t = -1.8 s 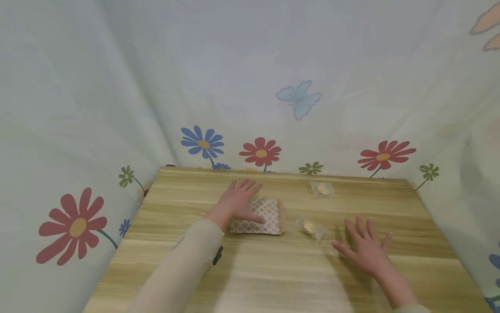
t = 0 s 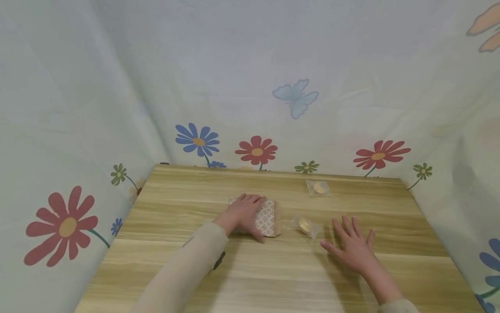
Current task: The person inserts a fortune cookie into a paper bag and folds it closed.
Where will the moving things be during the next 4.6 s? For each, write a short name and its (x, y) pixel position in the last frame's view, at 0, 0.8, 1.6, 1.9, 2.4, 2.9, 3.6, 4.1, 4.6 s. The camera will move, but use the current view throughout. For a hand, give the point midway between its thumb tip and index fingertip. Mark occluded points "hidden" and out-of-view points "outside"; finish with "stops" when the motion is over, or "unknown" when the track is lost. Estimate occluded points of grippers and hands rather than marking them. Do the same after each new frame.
wrapped fortune cookie: (305, 226) (305, 226) (305, 226) (304, 226) (297, 224) (295, 225) (291, 228) (295, 225) (304, 205)
right hand: (320, 228) (316, 217) (304, 213) (303, 217) (297, 222) (292, 225) (289, 226) (294, 224) (303, 207)

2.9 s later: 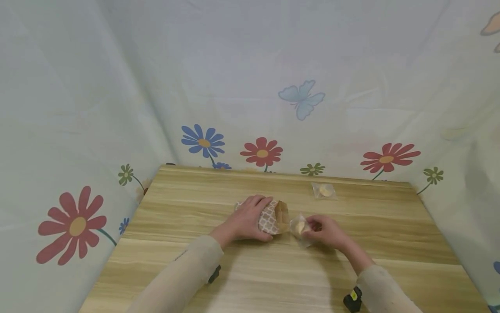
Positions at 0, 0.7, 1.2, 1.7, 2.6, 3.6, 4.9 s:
patterned brown paper bag: (265, 217) (264, 217) (262, 215) (266, 216) (271, 216) (274, 217) (278, 217)
wrapped fortune cookie: (300, 228) (295, 231) (299, 228) (309, 208) (296, 214) (290, 214) hidden
left hand: (268, 216) (266, 216) (264, 214) (268, 215) (274, 214) (278, 215) (279, 214)
right hand: (297, 227) (294, 229) (299, 227) (308, 210) (297, 218) (290, 214) (294, 213)

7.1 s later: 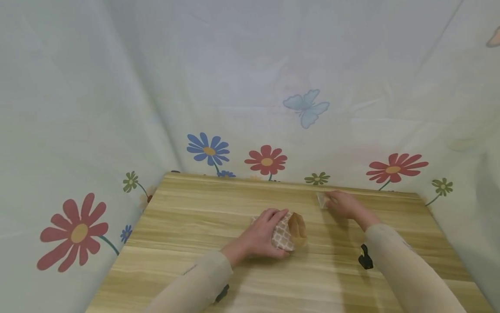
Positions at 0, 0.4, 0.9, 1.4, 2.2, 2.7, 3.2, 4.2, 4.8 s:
wrapped fortune cookie: (324, 200) (325, 204) (325, 215) (324, 225) (322, 226) (320, 227) (316, 228) (303, 220) (300, 227)
right hand: (319, 197) (320, 201) (319, 212) (318, 217) (316, 220) (314, 223) (313, 224) (303, 221) (302, 225)

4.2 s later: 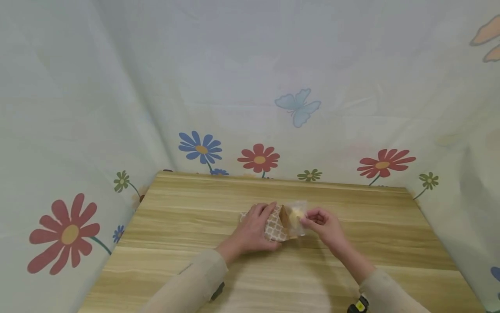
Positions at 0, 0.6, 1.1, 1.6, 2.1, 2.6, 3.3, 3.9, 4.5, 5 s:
patterned brown paper bag: (271, 223) (271, 223) (272, 223) (274, 223) (276, 223) (278, 224) (279, 234) (279, 242) (280, 236) (282, 240)
wrapped fortune cookie: (296, 217) (294, 223) (290, 221) (287, 220) (284, 219) hidden hidden hidden hidden hidden
left hand: (273, 221) (273, 221) (275, 221) (275, 220) (275, 218) (279, 216) (275, 207) (275, 213) (269, 209) (269, 211)
right hand: (297, 217) (295, 221) (290, 219) (285, 218) (292, 214) (292, 213) (293, 212) (292, 214) (299, 214) (295, 222)

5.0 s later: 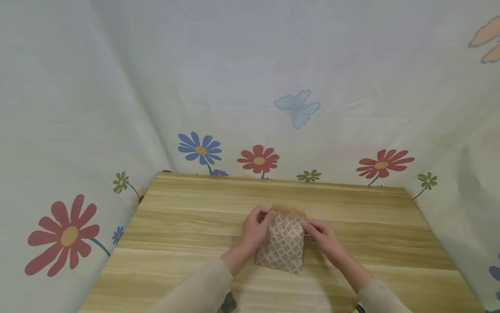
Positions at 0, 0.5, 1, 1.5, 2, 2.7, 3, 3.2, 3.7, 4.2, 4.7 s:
patterned brown paper bag: (282, 241) (283, 246) (282, 246) (284, 245) (285, 245) (297, 250) (296, 250) (295, 249) (296, 251) (290, 251) (290, 251)
left hand: (268, 212) (271, 219) (268, 223) (273, 218) (278, 220) (280, 226) (280, 226) (278, 227) (278, 225) (276, 222) (280, 227)

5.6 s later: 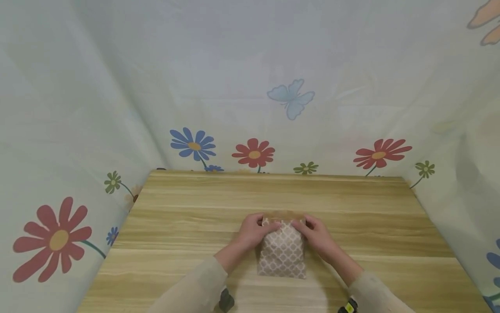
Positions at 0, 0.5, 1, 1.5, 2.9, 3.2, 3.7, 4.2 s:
left hand: (272, 222) (266, 220) (270, 222) (272, 223) (264, 217) (259, 216) stops

